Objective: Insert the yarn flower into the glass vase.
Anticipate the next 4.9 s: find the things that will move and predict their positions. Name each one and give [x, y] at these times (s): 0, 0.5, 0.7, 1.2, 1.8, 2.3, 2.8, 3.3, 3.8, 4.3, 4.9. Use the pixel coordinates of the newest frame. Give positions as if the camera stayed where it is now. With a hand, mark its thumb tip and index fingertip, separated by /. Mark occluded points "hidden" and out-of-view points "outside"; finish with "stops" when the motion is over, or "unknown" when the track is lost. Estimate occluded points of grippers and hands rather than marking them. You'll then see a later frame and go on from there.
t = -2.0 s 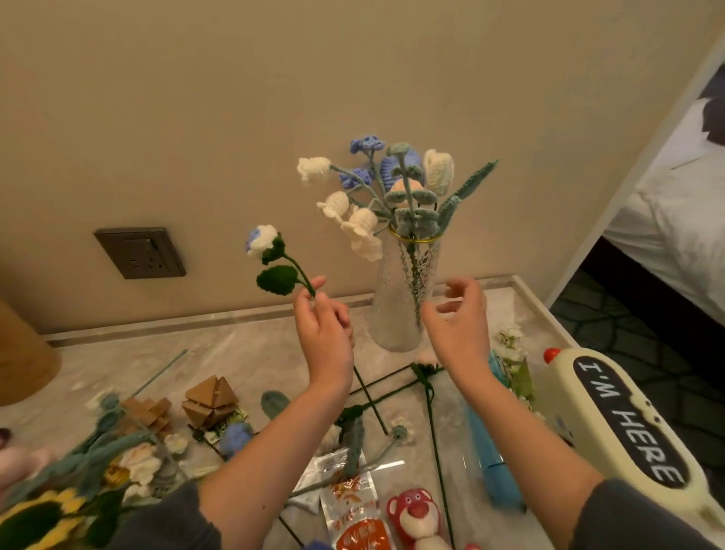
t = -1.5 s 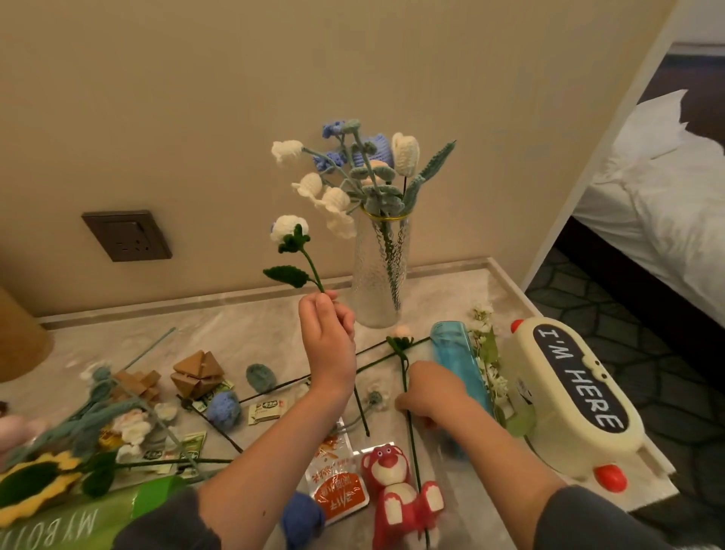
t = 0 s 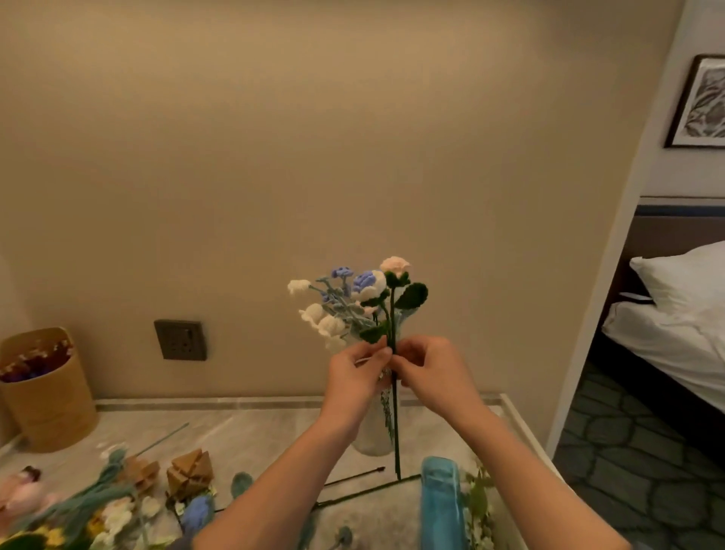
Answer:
white yarn flower with blue center: [378, 286] [417, 166] [412, 158] [405, 171] [361, 274] [360, 282] [358, 291] [365, 290] stops
pink yarn rose: [394, 270] [461, 154] [456, 145] [450, 160] [409, 268] [404, 283] [416, 296] stops
white yarn rose: [280, 524] [280, 524] [280, 524] [280, 524] [280, 524] [280, 524] [280, 524] [280, 524] [279, 501] [279, 479] [145, 408]
small round blue yarn rose: [197, 514] [197, 514] [197, 514] [197, 514] [197, 514] [197, 514] [197, 514] [197, 514] [197, 514] [197, 514] [207, 460]
left hand: [387, 348]/[391, 336] [396, 333]/[396, 304] [393, 333]/[396, 306] [372, 313]/[381, 301] [372, 333]/[375, 319] [393, 304]/[381, 267] [381, 327]/[381, 312] [327, 394]/[334, 377] [304, 491]/[312, 465] [295, 479]/[273, 437] [203, 425]/[221, 422]
right hand: [384, 355]/[381, 356] [423, 245]/[428, 248] [420, 237]/[423, 241] [408, 242]/[412, 248] [377, 322]/[382, 325] [380, 326]/[379, 338] [391, 342]/[388, 332] [367, 417]/[361, 418] [337, 499]/[328, 485] [327, 470]/[327, 472] [244, 434]/[239, 445]

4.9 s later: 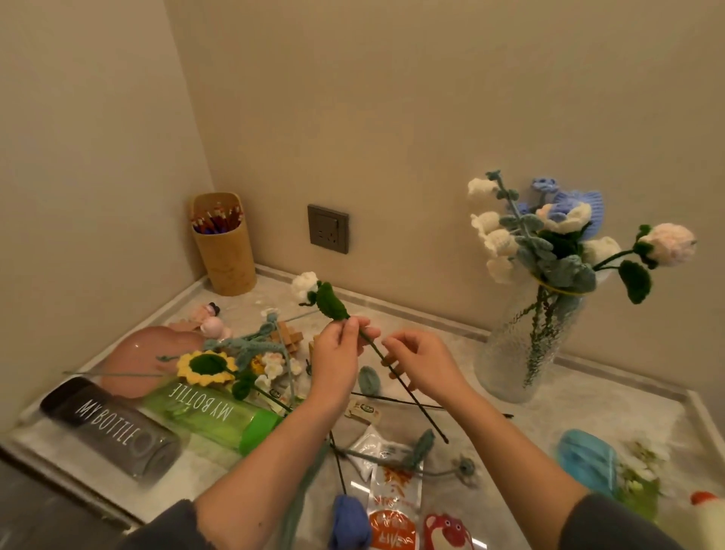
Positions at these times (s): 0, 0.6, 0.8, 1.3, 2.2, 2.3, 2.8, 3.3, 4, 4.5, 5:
white yarn flower with blue center: [564, 215] [564, 215] [564, 215] [564, 215] [564, 215] [564, 215] [579, 223] [571, 226] [593, 239] [610, 238] [570, 197]
pink yarn rose: [667, 245] [667, 245] [667, 245] [667, 245] [667, 245] [667, 245] [653, 241] [616, 251] [587, 270] [608, 274] [546, 226]
white yarn rose: [306, 288] [297, 294] [302, 270] [412, 181] [724, 144] outside outside outside outside outside outside
small round blue yarn rose: [345, 349] [357, 307] [361, 292] [453, 170] outside outside outside outside outside outside outside
bunch of blue and white yarn flowers: [542, 232] [542, 232] [542, 232] [542, 232] [542, 232] [542, 232] [545, 240] [548, 238] [593, 255] [610, 251] [597, 222]
left hand: [351, 319]/[368, 321] [329, 328]/[346, 333] [338, 307]/[356, 312] [443, 248]/[456, 244] [579, 320]/[536, 283] [583, 322]/[526, 277] [592, 304]/[514, 267] [576, 311]/[542, 270] [586, 339]/[561, 290] [620, 328]/[609, 283] [603, 277]/[582, 252]
right hand: [385, 339]/[378, 347] [389, 381]/[386, 383] [399, 336]/[400, 334] [446, 262]/[446, 253] [667, 265]/[677, 261] [669, 270]/[683, 268] [714, 270]/outside [684, 271]/[694, 268] [673, 278]/[673, 272] [654, 271]/[644, 273] [654, 247]/[642, 246]

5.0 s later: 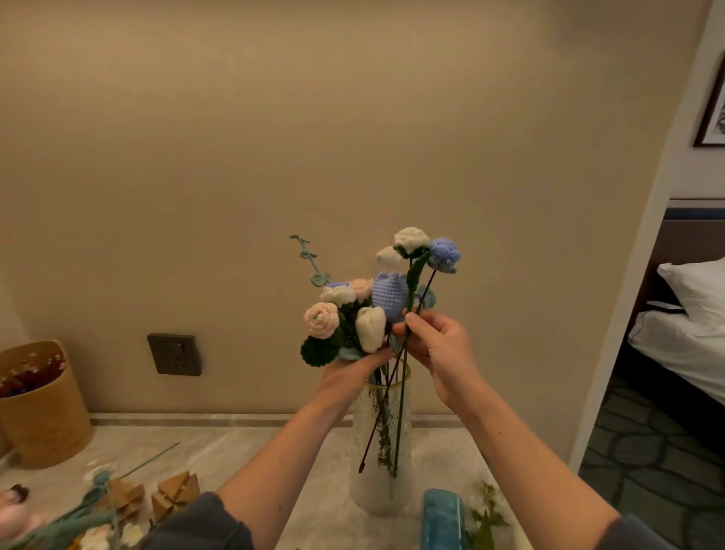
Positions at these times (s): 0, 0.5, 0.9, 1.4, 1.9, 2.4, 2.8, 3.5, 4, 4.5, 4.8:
white yarn flower with blue center: [338, 294] [327, 298] [327, 299] [343, 315] stops
pink yarn rose: [322, 320] [316, 321] [318, 324] [348, 341] [356, 344] stops
white yarn rose: [411, 242] [501, 159] [424, 224] [409, 334] [403, 346] stops
small round blue yarn rose: [443, 254] [538, 186] [459, 239] [439, 320] [432, 327] stops
white yarn daisy: hidden hidden hidden hidden outside outside outside [390, 448] [471, 377] [522, 177] [490, 188]
bunch of blue and white yarn flowers: [368, 306] [362, 307] [361, 307] [373, 324] stops
left hand: [390, 346]/[376, 329] [380, 341]/[370, 341] [377, 339]/[366, 341] [395, 365]/[375, 344] [380, 392]/[352, 371] [315, 493]/[314, 475] outside [307, 486]/[318, 487] [386, 432]/[400, 440] [390, 406]/[396, 386] [390, 401]/[394, 380]
right hand: [406, 317]/[398, 318] [470, 249]/[461, 251] [422, 299]/[416, 298] [411, 364]/[403, 361] [419, 398]/[415, 389] [316, 549]/[315, 532] outside [340, 460]/[372, 424] [389, 435]/[387, 428] [447, 263]/[442, 275] [433, 269]/[428, 277]

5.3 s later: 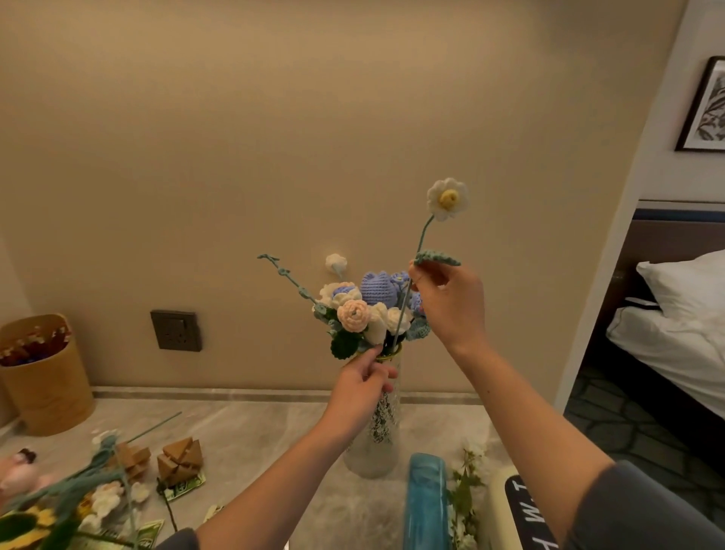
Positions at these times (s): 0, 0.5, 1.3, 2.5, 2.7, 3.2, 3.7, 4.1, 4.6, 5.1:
white yarn daisy: [447, 198] [428, 327] [404, 323] stops
white yarn daisy: [105, 439] [105, 439] [105, 439] [38, 402] outside outside outside [38, 269] [213, 247] [255, 283]
green yarn eucalyptus sprig: [70, 483] [70, 483] [70, 483] [70, 483] [70, 483] [67, 501] [76, 465] [143, 351] [306, 305] [425, 267]
left hand: [381, 367]/[382, 341] [386, 373]/[390, 341] [272, 412]/[282, 392] [65, 470]/[79, 469] [21, 452]/[40, 447] outside outside [17, 349]/[47, 340] [239, 331]/[247, 324] [321, 318]/[320, 310]
right hand: [412, 265]/[410, 267] [400, 355]/[394, 357] [299, 425]/[291, 424] [63, 494]/[71, 495] [26, 477]/[17, 486] [69, 480]/[64, 483] [77, 447]/[67, 455] [147, 373]/[140, 375] [295, 355]/[290, 353] [396, 309]/[393, 299]

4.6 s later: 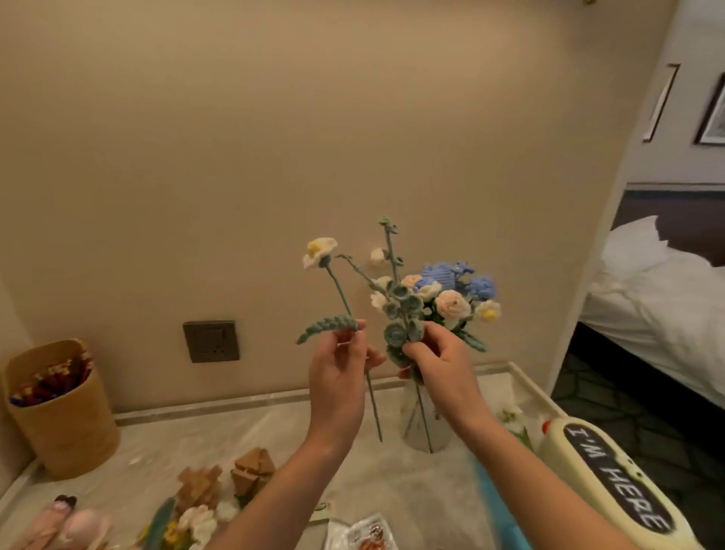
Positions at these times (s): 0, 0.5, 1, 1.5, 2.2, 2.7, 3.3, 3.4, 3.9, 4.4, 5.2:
white yarn daisy: [319, 252] [410, 285] [447, 285] [460, 332] [456, 326] [481, 315] stops
green yarn eucalyptus sprig: [399, 301] [537, 257] [546, 244] [497, 276] [486, 299] [503, 280] stops
yarn sunflower: outside outside outside outside outside outside outside outside outside [126, 396] [178, 349]
left hand: [358, 332]/[366, 324] [453, 311]/[437, 303] [457, 316]/[453, 303] [444, 334]/[431, 316] [444, 339]/[434, 308] [426, 368]/[417, 345] [264, 454]/[262, 438] [236, 474]/[235, 458] outside/[178, 541] [171, 457]/[181, 452] [177, 418]/[195, 418]
right hand: [404, 348]/[398, 346] [503, 296]/[509, 287] [516, 277]/[514, 270] [482, 304]/[483, 298] [470, 326]/[463, 311] [488, 372]/[489, 374] [306, 449]/[294, 458] [275, 482]/[262, 492] outside [187, 488]/[186, 493] [246, 473]/[252, 488]

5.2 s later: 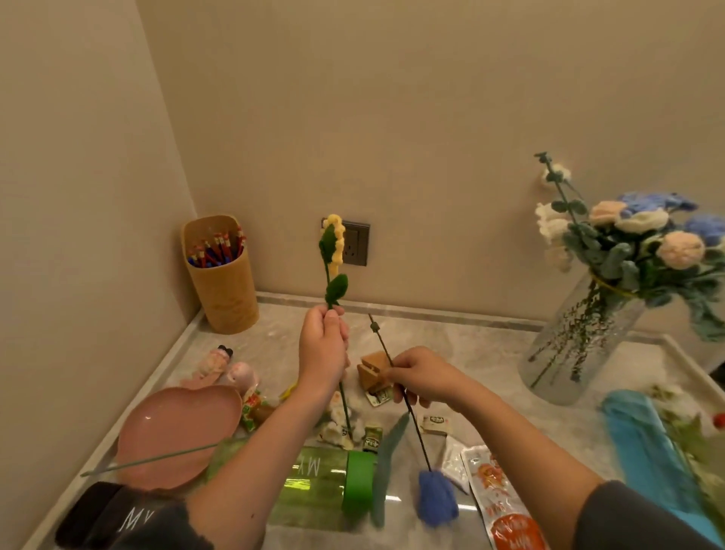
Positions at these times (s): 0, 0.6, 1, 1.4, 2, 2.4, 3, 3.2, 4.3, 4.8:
yarn sunflower: [332, 244] [396, 214] [465, 189] [508, 191] [543, 188] [572, 170] [609, 120] [596, 115] [573, 177] outside
large blue yarn rose with long leaf: [436, 498] [438, 295] [503, 211] [565, 218] outside outside outside [679, 137] [672, 221] [672, 221]
left hand: [330, 310]/[345, 313] [403, 272]/[416, 274] [475, 264]/[490, 264] [514, 277]/[527, 280] [562, 275]/[587, 290] [567, 248]/[588, 246] [585, 203]/[608, 197] [581, 202]/[598, 197] [580, 260]/[607, 270] [698, 364]/outside
right hand: [382, 374]/[386, 389] [450, 252]/[425, 256] [504, 320]/[495, 308] [546, 277]/[535, 271] [651, 251]/[649, 245] [724, 218]/[718, 222] [704, 160]/[703, 155] [661, 184]/[663, 177] [707, 264]/[721, 255] [718, 364]/[718, 328]

